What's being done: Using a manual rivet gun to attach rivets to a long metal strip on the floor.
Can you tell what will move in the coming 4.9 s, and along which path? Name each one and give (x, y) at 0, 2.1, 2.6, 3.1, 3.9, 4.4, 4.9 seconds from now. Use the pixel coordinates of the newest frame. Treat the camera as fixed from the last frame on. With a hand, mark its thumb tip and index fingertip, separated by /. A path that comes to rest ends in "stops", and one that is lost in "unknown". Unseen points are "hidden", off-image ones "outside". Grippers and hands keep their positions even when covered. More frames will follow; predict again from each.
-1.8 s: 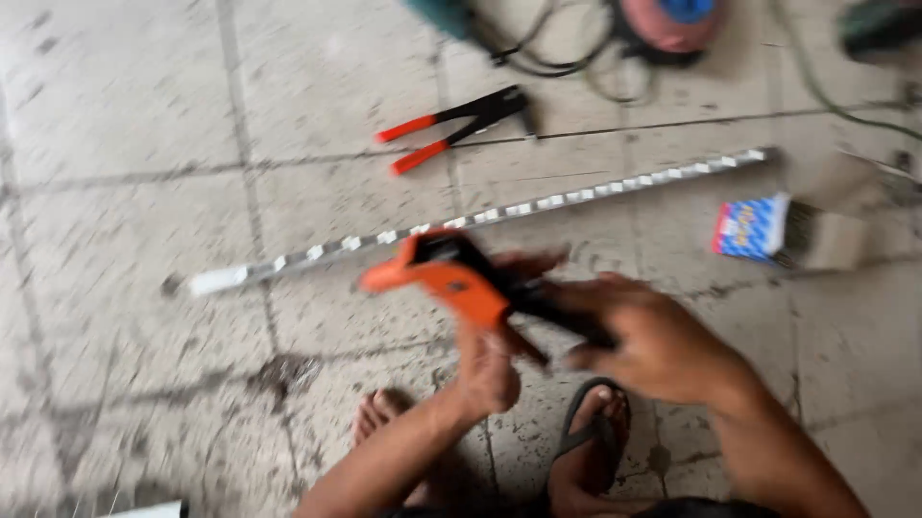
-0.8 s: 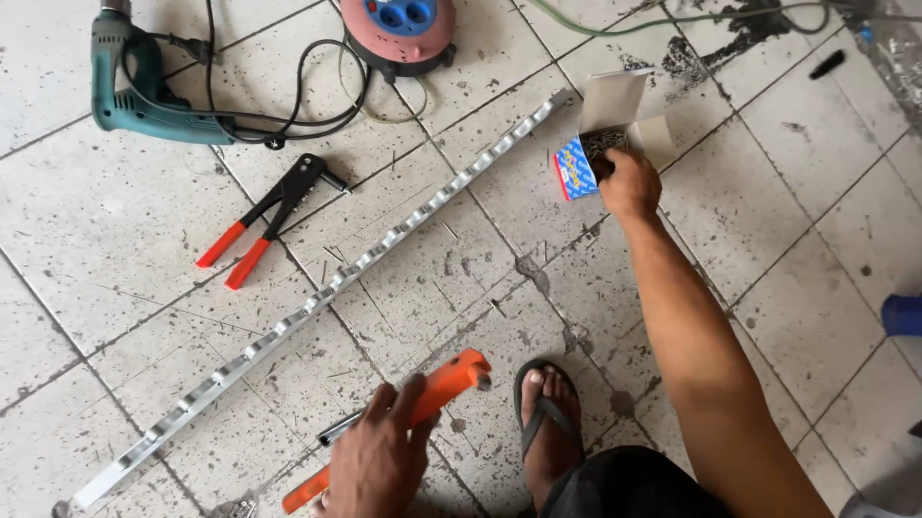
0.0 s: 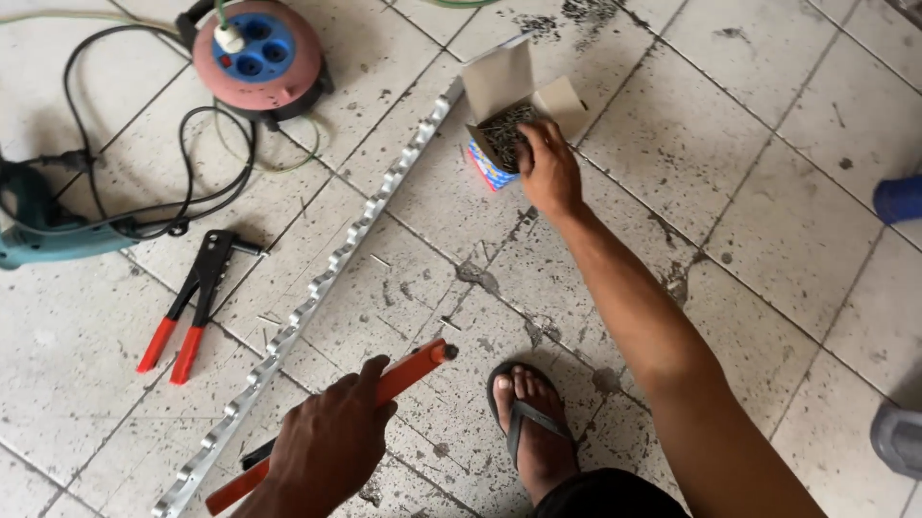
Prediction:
orange rivet gun: (360, 403) hidden (329, 354) (244, 372) (197, 401) (114, 395) (128, 350)
black handle grip: outside outside (607, 57) (606, 118) (604, 215) (271, 459) (274, 501)
right hand: (530, 151)/(527, 129) (687, 0)/outside (611, 98)/(628, 80) unknown

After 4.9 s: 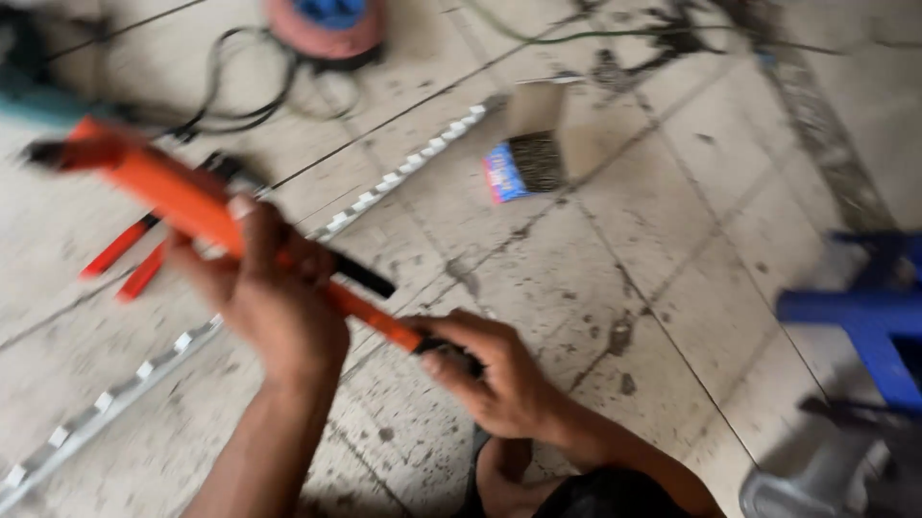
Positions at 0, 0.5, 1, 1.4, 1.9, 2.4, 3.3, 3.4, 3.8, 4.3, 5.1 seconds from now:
orange rivet gun: (230, 230) (393, 202) (336, 207) (369, 220) (377, 219) (330, 261) (308, 298) (286, 295) (314, 299) (355, 292) (379, 308)
black handle grip: (451, 355) (547, 350) (498, 326) (495, 321) (498, 328) (500, 346) (489, 350) (486, 342) (483, 355) (441, 361) hidden
left hand: (245, 200)/(214, 203) (398, 172)/(355, 143) (332, 179)/(287, 157) (392, 209)/(342, 195) (408, 229)/(346, 197) (286, 196)/(279, 178) (285, 240)/(295, 256) (268, 237)/(287, 257) (290, 244)/(295, 267) (364, 254)/(304, 234) (384, 312)/(380, 273)
right hand: (427, 363)/(407, 330) (504, 348)/(494, 310) (459, 325)/(470, 296) (464, 322)/(477, 289) (459, 337)/(456, 292) (470, 367)/(451, 323) (481, 371)/(461, 345) (512, 366)/(475, 337) (489, 363)/(468, 344) (421, 373)/(415, 365) (567, 170)/(564, 153)

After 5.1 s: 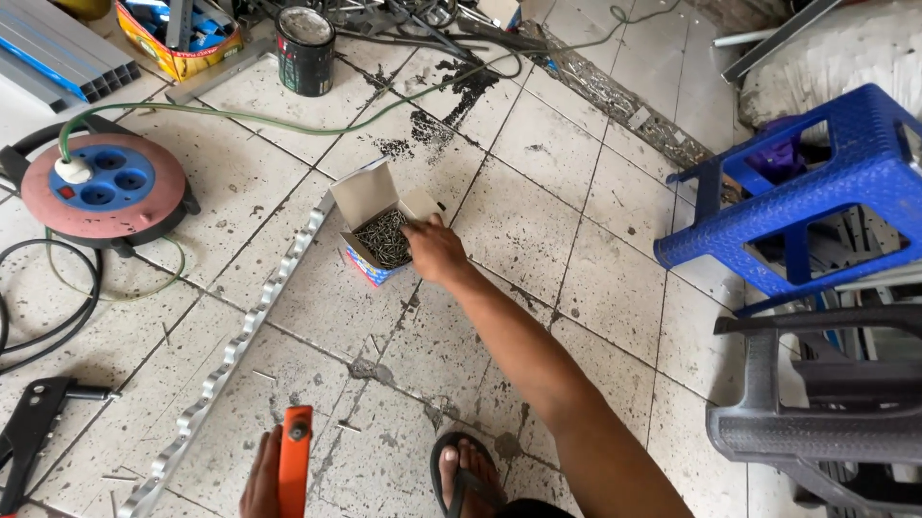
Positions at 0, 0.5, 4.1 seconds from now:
orange rivet gun: (294, 472) (320, 469) (301, 465)
left hand: (302, 472)/(279, 436) (325, 475)/(307, 430) (344, 502)/(303, 421)
right hand: (418, 244)/(410, 231) (413, 254)/(407, 251) outside/(318, 505)

